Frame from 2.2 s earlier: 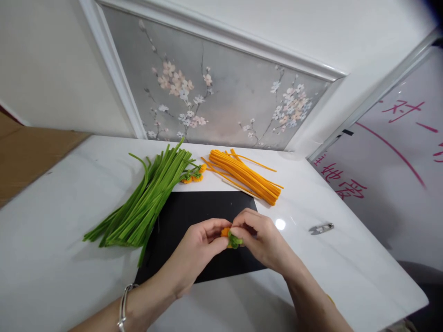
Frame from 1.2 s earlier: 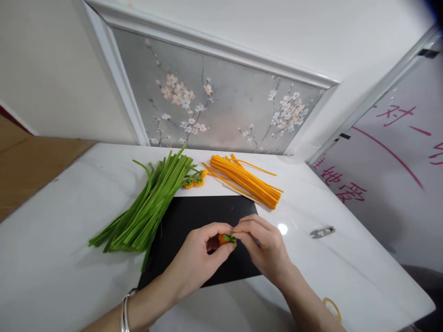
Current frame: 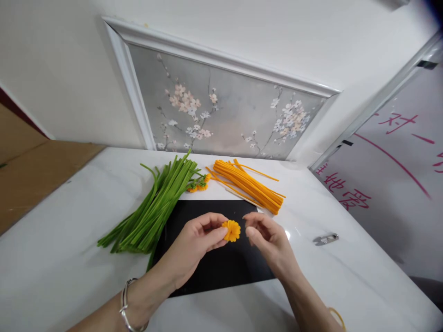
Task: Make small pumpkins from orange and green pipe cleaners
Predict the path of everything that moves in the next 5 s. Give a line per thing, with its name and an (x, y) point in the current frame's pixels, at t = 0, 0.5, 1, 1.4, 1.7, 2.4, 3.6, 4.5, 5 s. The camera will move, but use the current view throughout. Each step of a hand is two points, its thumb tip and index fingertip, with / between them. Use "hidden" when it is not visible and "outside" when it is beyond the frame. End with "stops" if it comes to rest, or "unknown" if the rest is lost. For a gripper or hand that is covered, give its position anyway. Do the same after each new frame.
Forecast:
left hand: (230, 229)/(230, 224) (229, 231)/(224, 226) (231, 235)/(230, 222) (226, 234)/(228, 220) (229, 240)/(237, 222) (228, 226)/(231, 223) (223, 231)/(232, 226) (220, 237)/(235, 232) (221, 235)/(238, 227)
right hand: (245, 230)/(243, 221) (238, 228)/(235, 232) (235, 230)/(233, 233) (238, 230)/(237, 223) (234, 238)/(233, 227) (233, 236)/(231, 245) (236, 240)/(233, 247) (235, 239)/(234, 251) (236, 239)/(231, 248)

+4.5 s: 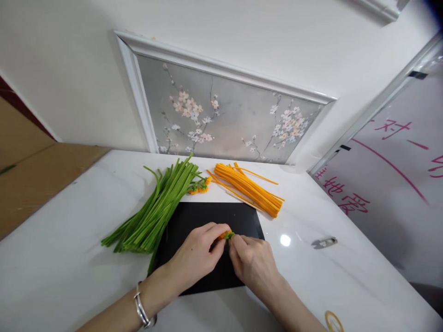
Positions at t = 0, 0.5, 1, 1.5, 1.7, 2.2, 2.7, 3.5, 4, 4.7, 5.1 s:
orange pipe cleaner pumpkin with green stem: (226, 235) (228, 233) (241, 219) (233, 239) (222, 231) (248, 249) (248, 235) (239, 237) (253, 218) (243, 222) (238, 218)
left hand: (221, 238)/(235, 233) (221, 236)/(238, 229) (239, 232)/(243, 234) (238, 250)/(236, 253) (229, 242)/(227, 243) (254, 263)/(248, 264) (255, 259)/(238, 240) (236, 250)/(227, 237) (253, 228)/(243, 220) (251, 233)/(247, 214) (241, 225)/(240, 217)
right hand: (235, 241)/(234, 253) (236, 240)/(231, 249) (242, 226)/(236, 237) (241, 263)/(228, 268) (258, 240)/(246, 235) (253, 259)/(247, 249) (260, 239)/(250, 222) (240, 248)/(242, 224) (253, 234)/(244, 230) (251, 232)/(243, 230) (246, 231)/(245, 223)

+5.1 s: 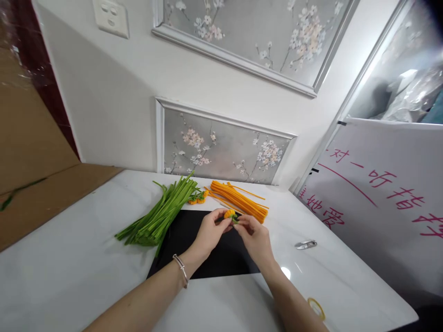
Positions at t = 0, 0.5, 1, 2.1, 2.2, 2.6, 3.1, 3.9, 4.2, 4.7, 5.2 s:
orange pipe cleaner pumpkin with green stem: (230, 215) (234, 216) (238, 221) (234, 214) (237, 215) (234, 217) (235, 215) (244, 216) stops
left hand: (233, 219)/(233, 214) (234, 217)/(233, 216) (243, 222)/(241, 217) (237, 219)/(234, 212) (241, 223)/(239, 212) (241, 222)/(241, 212) (238, 219)/(241, 209) (240, 215)/(237, 209) (238, 215)/(236, 209) (236, 213)/(235, 207) (240, 205)/(242, 209)
right hand: (237, 224)/(237, 220) (244, 217)/(241, 220) (245, 220)/(240, 223) (242, 218)/(242, 229) (246, 216)/(244, 228) (245, 218)/(243, 223) (242, 220)/(242, 224) (240, 222)/(240, 209) (238, 222)/(240, 209) (237, 218)/(240, 207) (241, 222)/(246, 204)

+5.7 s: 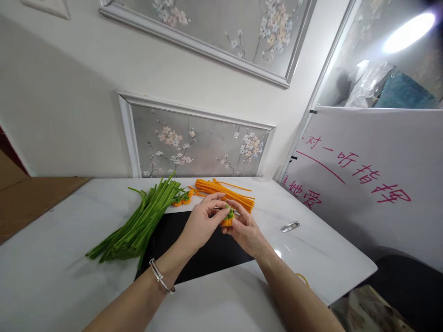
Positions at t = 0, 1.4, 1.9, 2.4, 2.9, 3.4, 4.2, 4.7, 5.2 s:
orange pipe cleaner pumpkin with green stem: (228, 219) (231, 211) (231, 208) (228, 216) (220, 204) (223, 207) stops
left hand: (229, 209)/(233, 211) (225, 205)/(226, 210) (228, 215)/(225, 216) (230, 220)/(229, 211) (220, 208)/(218, 206) (224, 210)/(219, 208) (224, 210)/(220, 203) (223, 209)/(220, 205) (221, 208)/(218, 205)
right hand: (233, 220)/(229, 202) (236, 211)/(231, 206) (237, 206)/(234, 203) (234, 208)/(230, 214) (237, 207)/(233, 213) (235, 212)/(235, 217) (233, 212)/(232, 218) (232, 212)/(231, 219) (234, 209)/(227, 211)

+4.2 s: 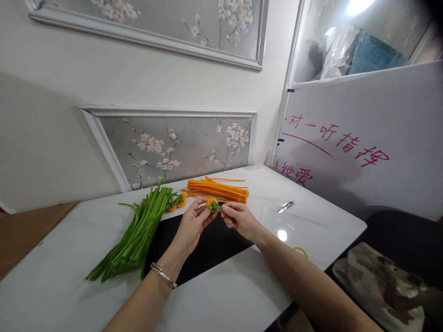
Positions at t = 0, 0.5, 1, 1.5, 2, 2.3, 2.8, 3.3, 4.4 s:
orange pipe cleaner pumpkin with green stem: (213, 205) (213, 206) (212, 206) (211, 205) (213, 205) (214, 204) (215, 210) (221, 207) (225, 198)
left hand: (214, 208)/(210, 201) (214, 207)/(211, 203) (212, 206)/(209, 203) (211, 206)/(207, 206) (213, 206)/(209, 207) (215, 207)/(210, 206) (215, 213)/(211, 213) (211, 214)/(210, 212) unknown

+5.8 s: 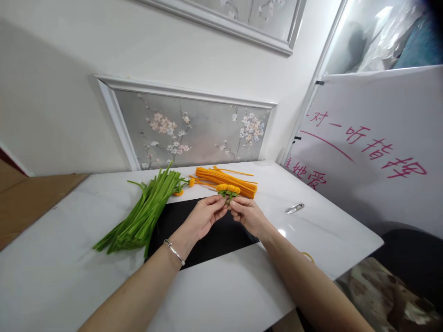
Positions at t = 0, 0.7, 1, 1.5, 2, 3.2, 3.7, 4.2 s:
orange pipe cleaner pumpkin with green stem: (222, 189) (217, 191) (220, 187) (223, 189) (222, 187) (214, 189) stops

